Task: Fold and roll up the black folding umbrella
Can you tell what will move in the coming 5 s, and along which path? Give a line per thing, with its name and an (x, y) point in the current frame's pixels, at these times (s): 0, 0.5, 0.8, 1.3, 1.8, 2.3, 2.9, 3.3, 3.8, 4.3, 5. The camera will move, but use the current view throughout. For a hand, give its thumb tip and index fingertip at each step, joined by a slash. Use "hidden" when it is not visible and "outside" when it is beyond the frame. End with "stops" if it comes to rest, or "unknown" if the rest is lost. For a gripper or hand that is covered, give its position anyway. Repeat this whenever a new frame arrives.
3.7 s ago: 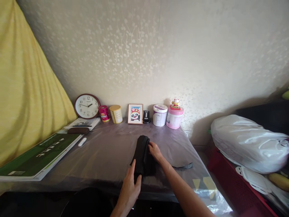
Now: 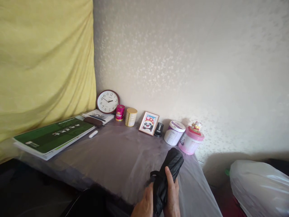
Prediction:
black folding umbrella: (165, 178) (165, 180) (165, 183) (165, 184) (164, 182) (162, 181) (154, 175) (153, 177) (151, 177) (151, 180) (149, 182)
left hand: (157, 211)/(154, 183) (151, 216)/(152, 184) outside/(163, 182) outside/(157, 181) outside/(154, 180) outside/(152, 173) (139, 201)/(147, 173) (143, 201)/(149, 173) (141, 200)/(152, 180) (141, 207)/(147, 180) (130, 213)/(143, 181)
right hand: (168, 169)/(166, 167) (166, 170)/(166, 167) (171, 171)/(159, 176) (169, 172)/(162, 172) (166, 173)/(163, 172) (164, 173)/(161, 170) (157, 176)/(163, 169) (157, 179)/(156, 177) (156, 174)/(154, 178) (150, 171)/(148, 169) (154, 172)/(150, 169)

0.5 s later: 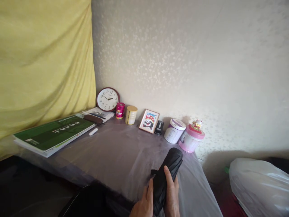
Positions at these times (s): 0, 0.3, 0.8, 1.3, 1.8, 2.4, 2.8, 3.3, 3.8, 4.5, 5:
black folding umbrella: (165, 177) (165, 181) (165, 182) (165, 180) (163, 179) (155, 173) (153, 175) (152, 175) (151, 178) (149, 179) (150, 177)
left hand: (151, 212)/(152, 181) outside/(163, 179) outside/(157, 179) outside/(155, 177) (152, 214)/(152, 170) (139, 198)/(147, 171) (143, 198)/(149, 170) (141, 197)/(152, 177) (141, 204)/(147, 177) (130, 210)/(143, 179) (133, 199)/(138, 179)
right hand: (166, 168)/(167, 165) (172, 169)/(160, 173) (169, 170)/(162, 170) (167, 171)/(163, 170) (164, 171)/(161, 168) (157, 174)/(163, 167) (157, 176)/(156, 175) (157, 172)/(154, 175) (150, 169)/(149, 167) (154, 170)/(150, 167) (175, 178)/(171, 176)

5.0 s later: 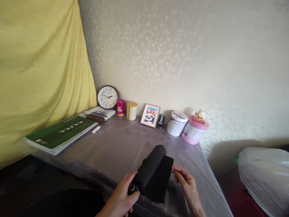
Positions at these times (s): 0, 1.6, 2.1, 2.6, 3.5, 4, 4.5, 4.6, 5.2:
black folding umbrella: (150, 169) (149, 156) (154, 165) (150, 166) (158, 175) (159, 177) (157, 175) stops
left hand: (135, 190)/(139, 172) (133, 178)/(129, 179) (138, 187)/(136, 183) unknown
right hand: (175, 170)/(172, 167) (182, 172)/(179, 167) unknown

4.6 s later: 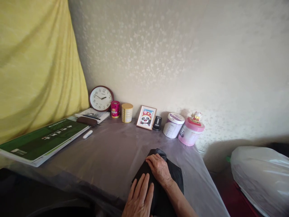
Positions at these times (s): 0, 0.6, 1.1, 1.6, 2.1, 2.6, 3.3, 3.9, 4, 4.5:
left hand: (143, 204)/(152, 185) (139, 199)/(148, 180) (137, 202)/(148, 180) (139, 211)/(147, 180) (140, 214)/(147, 180) (140, 214)/(146, 179) (145, 205)/(149, 191) (144, 204)/(151, 181) (144, 205)/(151, 180) (139, 215)/(148, 180)
right hand: (148, 160)/(146, 161) (157, 149)/(152, 149) (156, 157)/(151, 153) (182, 174)/(180, 175) (175, 171)/(170, 171) (153, 157)/(154, 156) (148, 167)/(144, 166) (151, 167)/(146, 164) (152, 162)/(147, 159) (157, 149)/(153, 148)

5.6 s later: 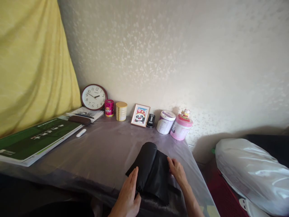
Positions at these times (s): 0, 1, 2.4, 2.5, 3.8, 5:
black folding umbrella: (148, 171) (148, 170) (145, 169) (145, 169) (147, 169) (142, 168)
left hand: (135, 194)/(137, 167) (135, 199)/(138, 170) (132, 192)/(141, 170) (132, 192)/(141, 169) (134, 194)/(136, 168) (134, 196)/(134, 175)
right hand: (168, 158)/(167, 163) (159, 149)/(158, 153) (144, 154)/(140, 153) (145, 152)/(140, 150) (168, 158)/(168, 164) (146, 146)/(146, 148)

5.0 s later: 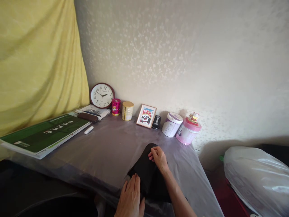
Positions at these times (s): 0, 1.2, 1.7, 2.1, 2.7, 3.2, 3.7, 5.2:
left hand: (139, 200)/(139, 178) (137, 203)/(146, 172) (137, 195)/(143, 167) (137, 196)/(142, 167) (136, 201)/(144, 170) (136, 203)/(144, 171) (135, 198)/(137, 172) (129, 194)/(143, 171)
right hand: (152, 148)/(151, 151) (160, 145)/(157, 145) (169, 160)/(167, 161) (170, 162)/(169, 162) (167, 159)/(167, 166) (154, 149)/(155, 148) (148, 150)/(148, 152) (146, 160)/(140, 158)

